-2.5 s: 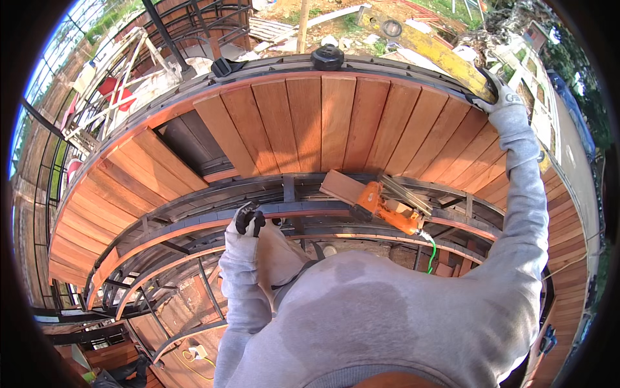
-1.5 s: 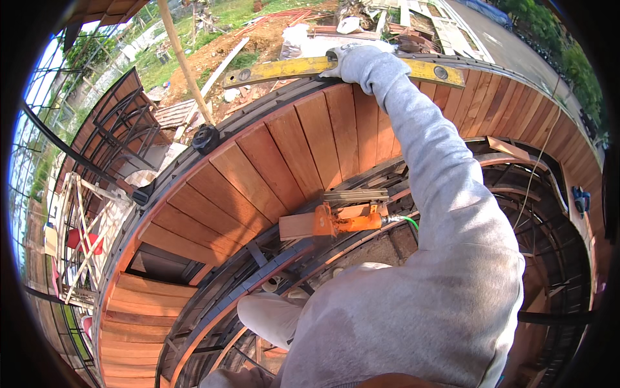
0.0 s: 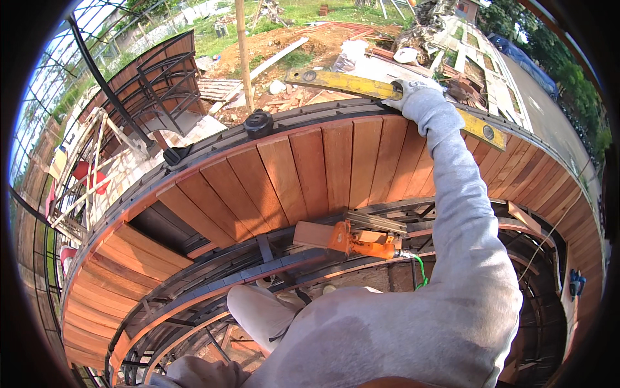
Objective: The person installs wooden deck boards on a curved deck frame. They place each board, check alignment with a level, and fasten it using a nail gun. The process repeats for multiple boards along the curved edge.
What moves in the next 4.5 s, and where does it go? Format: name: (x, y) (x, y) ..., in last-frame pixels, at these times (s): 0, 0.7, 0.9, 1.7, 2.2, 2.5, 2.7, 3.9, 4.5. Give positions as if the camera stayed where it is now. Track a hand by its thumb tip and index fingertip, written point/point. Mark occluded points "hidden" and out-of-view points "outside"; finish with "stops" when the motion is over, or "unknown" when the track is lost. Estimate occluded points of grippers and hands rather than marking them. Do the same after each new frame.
yellow spirit level: (397, 93) (402, 61) (410, 57) (431, 59) (418, 75) (410, 85) (397, 100) (396, 93) hidden
long wooden plank: hidden (255, 335) (254, 326) (272, 336) (191, 326) (281, 251) (388, 221) (438, 211) (393, 253)
left hand: (168, 319)/(157, 306) (239, 355)/(236, 356) (277, 351)/(268, 355) (310, 358)/(294, 368) (230, 385)/(205, 382) (231, 336)/(211, 309) (326, 254)/(339, 214) (428, 220)/(432, 206) (239, 336)/(232, 331)
right hand: (385, 103)/(399, 82) (412, 68)/(407, 55) (427, 62)/(420, 52) (428, 57)/(426, 52) (389, 92)/(402, 80) (380, 95)/(393, 83) (386, 96)/(400, 85) (378, 101)/(393, 81) unknown

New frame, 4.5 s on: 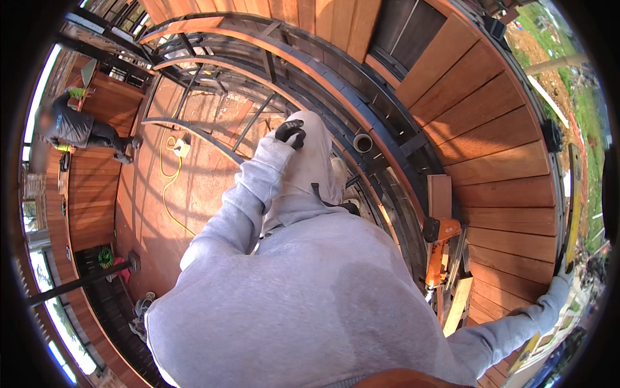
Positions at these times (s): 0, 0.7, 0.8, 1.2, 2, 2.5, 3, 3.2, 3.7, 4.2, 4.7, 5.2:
yellow spirit level: hidden hidden hidden (573, 307) (269, 379) (298, 280) (298, 235) (317, 224) (344, 209) (379, 175) hidden hidden
short wooden deck board: (363, 29) (363, 29) (363, 29) (363, 29) (363, 29) (363, 29) (363, 29) (363, 29) (363, 29) (363, 29) (374, 17) (377, 54)
left hand: (299, 141)/(301, 130) (242, 212)/(239, 212) (229, 184)/(228, 184) (269, 99)/(271, 89) (318, 91)/(330, 78) (320, 85)/(329, 77) (315, 85)/(329, 73) (315, 82)/(328, 72) (308, 82)/(316, 68) (315, 92)/(326, 75) (314, 94)/(333, 78) (343, 76)/(364, 66)

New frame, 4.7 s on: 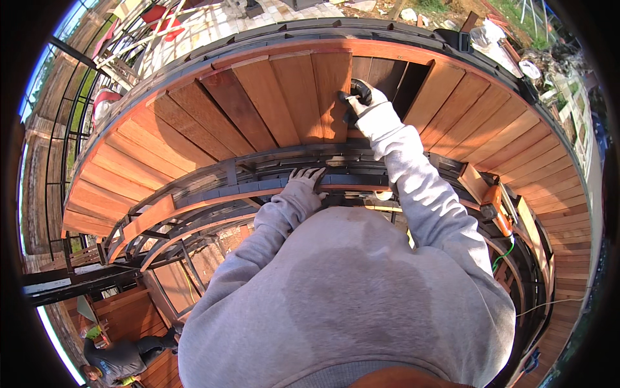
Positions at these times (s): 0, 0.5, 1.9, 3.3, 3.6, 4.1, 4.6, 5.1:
yellow spirit level: hidden hidden hidden (403, 226) (421, 247) (475, 164) (353, 70) (363, 66)
short wooden deck board: (333, 95) (386, 143) (377, 91) (397, 97) stops
left hand: (324, 196)/(322, 169) (349, 171)/(358, 148) (366, 131)/(352, 119) (342, 167)/(344, 135) (344, 194)/(348, 174) (440, 192)/(453, 155) (376, 90)/(359, 69) (385, 90)/(369, 73)
right hand: (344, 99)/(346, 83) (398, 159)/(394, 141) (416, 174)/(429, 159) (396, 237)/(409, 233) (408, 264)/(418, 248) (532, 171)/(508, 74) (426, 69)/(416, 46) (426, 71)/(417, 50)

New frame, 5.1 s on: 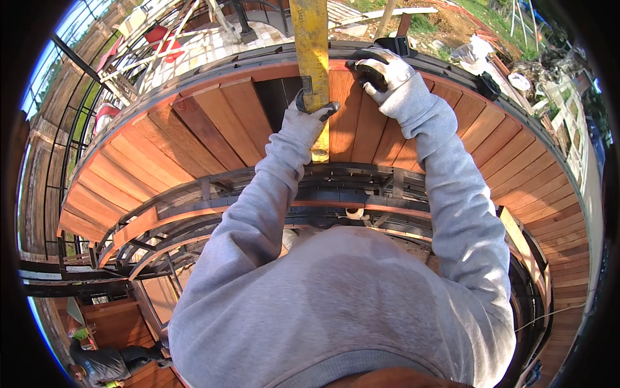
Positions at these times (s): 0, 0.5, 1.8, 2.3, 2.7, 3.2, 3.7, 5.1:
left hand: (336, 106)/(322, 92) (339, 114)/(328, 99) (337, 145)/(327, 132) stops
right hand: (369, 82)/(354, 62) (371, 78)/(356, 55) (370, 81)/(357, 66) (364, 80)/(355, 66) (364, 79)/(355, 65) (365, 81)/(356, 56) (365, 79)/(358, 51) (355, 80)/(355, 52)

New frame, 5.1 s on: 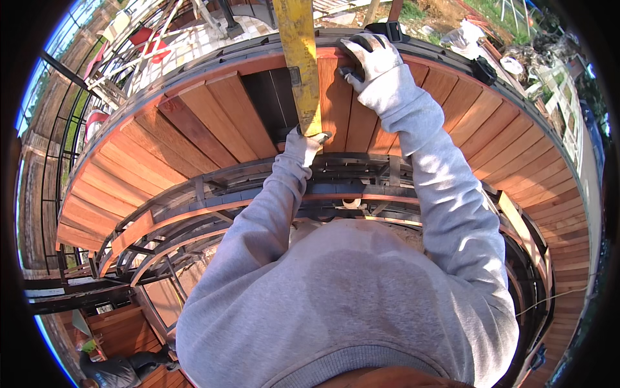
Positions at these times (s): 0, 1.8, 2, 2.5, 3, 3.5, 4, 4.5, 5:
right hand: (346, 69)/(345, 40) (345, 81)/(343, 55) (344, 81)/(343, 56) (343, 80)/(344, 57) (343, 80)/(343, 55) (344, 79)/(359, 42) (344, 80)/(352, 53) (344, 81)/(351, 56) (342, 81)/(356, 48)

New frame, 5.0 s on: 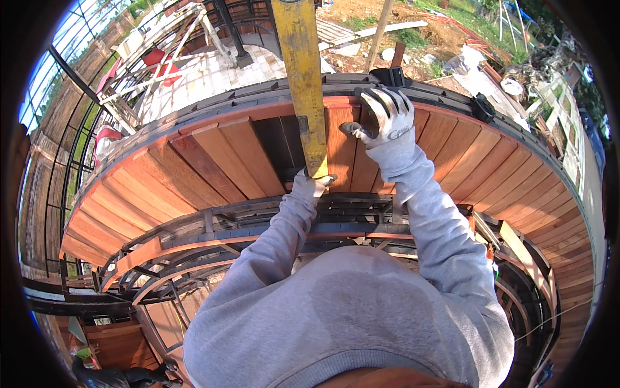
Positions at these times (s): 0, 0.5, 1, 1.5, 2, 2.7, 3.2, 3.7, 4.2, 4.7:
yellow spirit level: (311, 122) (313, 119) (314, 120) (315, 120) (312, 117) (311, 116) (313, 120) (316, 120) (310, 117) (195, 202)
left hand: (333, 176)/(323, 169) (336, 177)/(325, 170) (335, 178)/(324, 168) (336, 178)/(325, 168) (334, 176)/(325, 168) (334, 175)/(328, 168) (334, 176)/(329, 168) (335, 176)/(329, 164) (330, 163)/(309, 142) (225, 227)/(190, 219)

